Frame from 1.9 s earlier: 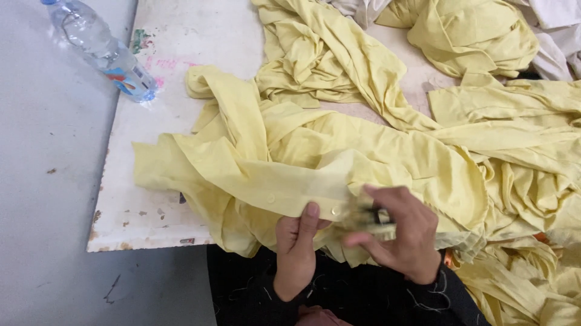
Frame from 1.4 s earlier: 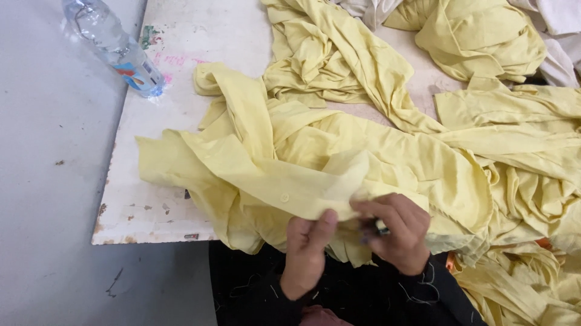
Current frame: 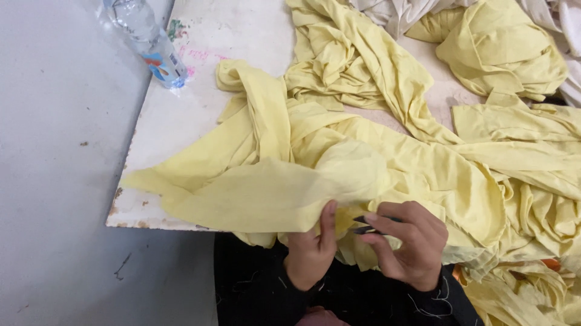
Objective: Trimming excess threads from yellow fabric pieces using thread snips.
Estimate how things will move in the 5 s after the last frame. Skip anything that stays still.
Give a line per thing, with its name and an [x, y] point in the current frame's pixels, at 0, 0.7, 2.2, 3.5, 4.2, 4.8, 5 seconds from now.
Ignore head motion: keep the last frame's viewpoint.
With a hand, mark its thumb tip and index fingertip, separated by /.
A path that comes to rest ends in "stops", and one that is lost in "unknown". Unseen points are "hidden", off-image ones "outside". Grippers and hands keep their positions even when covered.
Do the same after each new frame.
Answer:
yellow button-up shirt: [322, 177] [321, 178] [323, 180] [328, 179] [323, 180] [334, 180] [334, 180]
black and green thread snips: [372, 225] [345, 222] [364, 223] [349, 221] [351, 232] [330, 239] [333, 240]
left hand: [334, 210]/[333, 194] [345, 219]/[342, 196] [313, 214]/[315, 186] [312, 213]/[304, 198] [306, 221]/[290, 207] [281, 225]/[271, 221] [276, 219]/[266, 216]
right hand: [362, 233]/[370, 218] [337, 230]/[344, 216] [352, 231]/[361, 212] [336, 226]/[336, 215] [338, 246]/[341, 225] [320, 244]/[318, 236] [323, 245]/[321, 237]

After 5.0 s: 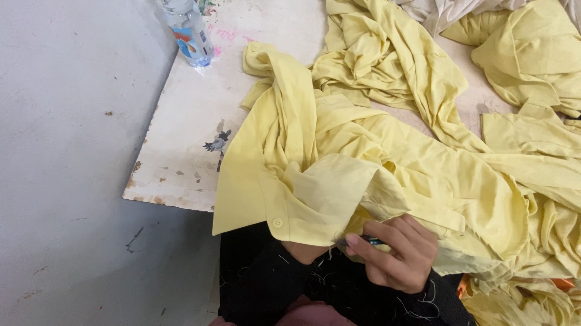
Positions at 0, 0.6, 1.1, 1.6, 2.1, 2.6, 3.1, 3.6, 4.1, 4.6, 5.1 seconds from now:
yellow button-up shirt: [350, 179] [329, 173] [351, 180] [375, 186] [369, 194] [383, 196] [380, 196] [379, 196] [375, 194] [374, 193] [381, 193]
black and green thread snips: [363, 241] [421, 277] [467, 253] [436, 213] [473, 206] [516, 308] [431, 236] [415, 230] [412, 242] [452, 229] [465, 267]
left hand: [287, 211]/[277, 207] [222, 165]/[195, 167] [386, 263]/[433, 249] [370, 233]/[364, 205] [347, 222]/[326, 245] [386, 233]/[350, 260] [388, 235]/[357, 263] [391, 239]/[375, 260] [375, 233]/[383, 219] [378, 234]/[380, 234] [362, 229]/[353, 243]
right hand: [351, 245]/[351, 237] [405, 253]/[398, 252] [465, 251]/[459, 217] [412, 207]/[411, 201] [442, 193]/[442, 191] [495, 325]/[463, 290] [410, 240]/[424, 229] [405, 236]/[414, 225] [397, 246]/[410, 236] [415, 214]/[415, 223] [432, 252]/[425, 266]

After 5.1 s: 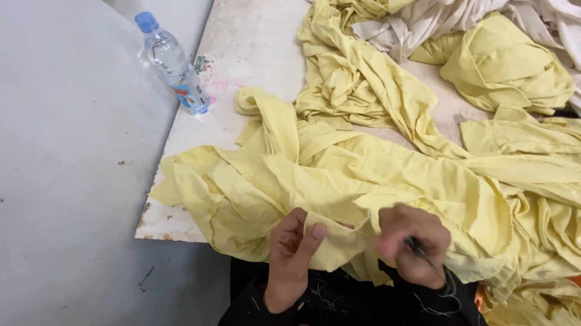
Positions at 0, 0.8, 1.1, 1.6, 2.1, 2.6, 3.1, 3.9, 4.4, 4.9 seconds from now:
yellow button-up shirt: [336, 192] [333, 191] [334, 192] [334, 191] [334, 190] [332, 191] [332, 191] [327, 192] [320, 193] [304, 201]
black and green thread snips: [416, 247] [371, 232] [364, 231] [365, 232] [381, 256] [395, 230] [364, 235] [375, 247] [394, 254] [399, 256]
left hand: [323, 225]/[318, 239] [318, 230]/[314, 243] [324, 234]/[327, 240] [323, 234]/[319, 243] [329, 234]/[319, 250] [312, 231]/[310, 231] [319, 239]/[315, 247] [294, 228]/[302, 241] [347, 289]/[338, 313] [342, 256]/[367, 256]
right hand: [389, 240]/[380, 251] [353, 241]/[366, 227] [350, 235]/[357, 224] [349, 234]/[359, 227] [359, 227]/[356, 229] [380, 256]/[391, 222] [356, 239]/[357, 228] [355, 226]/[353, 223] [372, 238]/[375, 239] [383, 238]/[381, 239]

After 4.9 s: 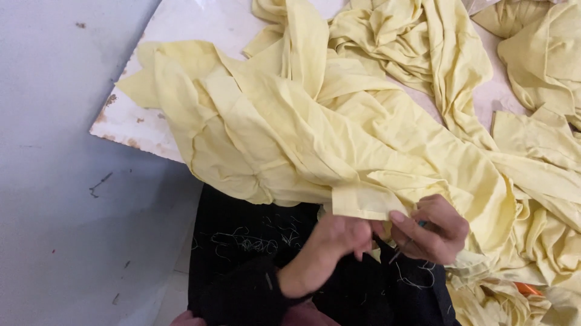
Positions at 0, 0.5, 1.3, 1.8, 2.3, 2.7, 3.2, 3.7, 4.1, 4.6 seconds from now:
yellow button-up shirt: [322, 149] [333, 152] [335, 151] [341, 153] [341, 153] [341, 156] [355, 157] [359, 171] [340, 153] [400, 113]
black and green thread snips: [410, 237] [392, 265] [411, 289] [402, 225] [394, 229] [391, 230] [422, 225] [442, 183] [417, 173] outside
left hand: [364, 226]/[382, 230] [351, 202]/[369, 203] [351, 202]/[365, 175] [358, 209]/[375, 182] [361, 212]/[382, 186] [359, 214]/[380, 189] [349, 198]/[347, 154] [378, 127]/[371, 155] outside/[311, 7] outside
right hand: [395, 213]/[397, 215] [373, 245]/[373, 239] [395, 294]/[384, 271] [386, 229]/[398, 221] [377, 230]/[389, 224] [375, 231]/[384, 225] [395, 212]/[405, 197] [394, 185]/[400, 189] [385, 176]/[395, 172] outside

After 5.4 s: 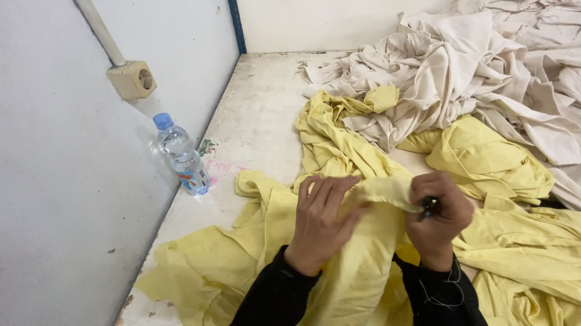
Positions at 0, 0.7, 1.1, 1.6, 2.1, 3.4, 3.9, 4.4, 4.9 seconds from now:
yellow button-up shirt: [345, 263] [339, 257] [327, 253] [315, 259] [308, 263] [293, 265] [304, 277] [309, 261] [328, 261]
black and green thread snips: [428, 207] [427, 187] [418, 188] [400, 213] [382, 207] [363, 231] [387, 212] [429, 172] [413, 177]
left hand: [370, 210]/[355, 178] [346, 210]/[348, 206] [259, 172]/[246, 165] [253, 159]/[266, 175] [201, 166]/[202, 166] [252, 165]/[249, 154] [349, 237]/[356, 217] [319, 189]/[318, 180] [349, 204]/[341, 199]
right hand: [416, 188]/[415, 200] [399, 187]/[411, 209] [394, 195]/[389, 190] [374, 226]/[371, 216] [363, 215]/[360, 204] [337, 238]/[346, 239] [357, 220]/[347, 217] [402, 173]/[402, 181] [386, 165]/[385, 178]

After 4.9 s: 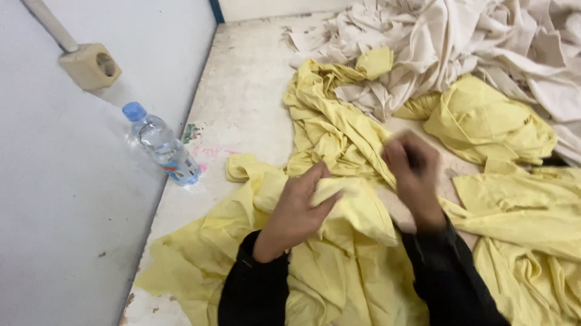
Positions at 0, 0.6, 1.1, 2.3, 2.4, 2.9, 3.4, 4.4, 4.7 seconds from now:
yellow button-up shirt: [327, 258] [339, 266] [331, 255] [326, 260] [325, 259] [328, 258] [328, 256] [331, 254] [331, 259]
black and green thread snips: [413, 158] [461, 168] [385, 193] [366, 191] [367, 190] [361, 193] [389, 188] [438, 252] [391, 197]
left hand: [345, 194]/[336, 190] [359, 214]/[403, 207] [331, 196]/[354, 148] [326, 208]/[361, 156] [327, 208]/[360, 156] [331, 210]/[363, 156] [327, 211]/[359, 154] [313, 197]/[315, 225] [322, 203]/[322, 229]
right hand: [383, 148]/[382, 161] [433, 146]/[428, 162] [372, 196]/[370, 178] [353, 192]/[354, 184] [355, 191]/[356, 183] [352, 195]/[354, 186] [368, 199]/[365, 180] [418, 258]/[424, 230] [364, 203]/[374, 190]

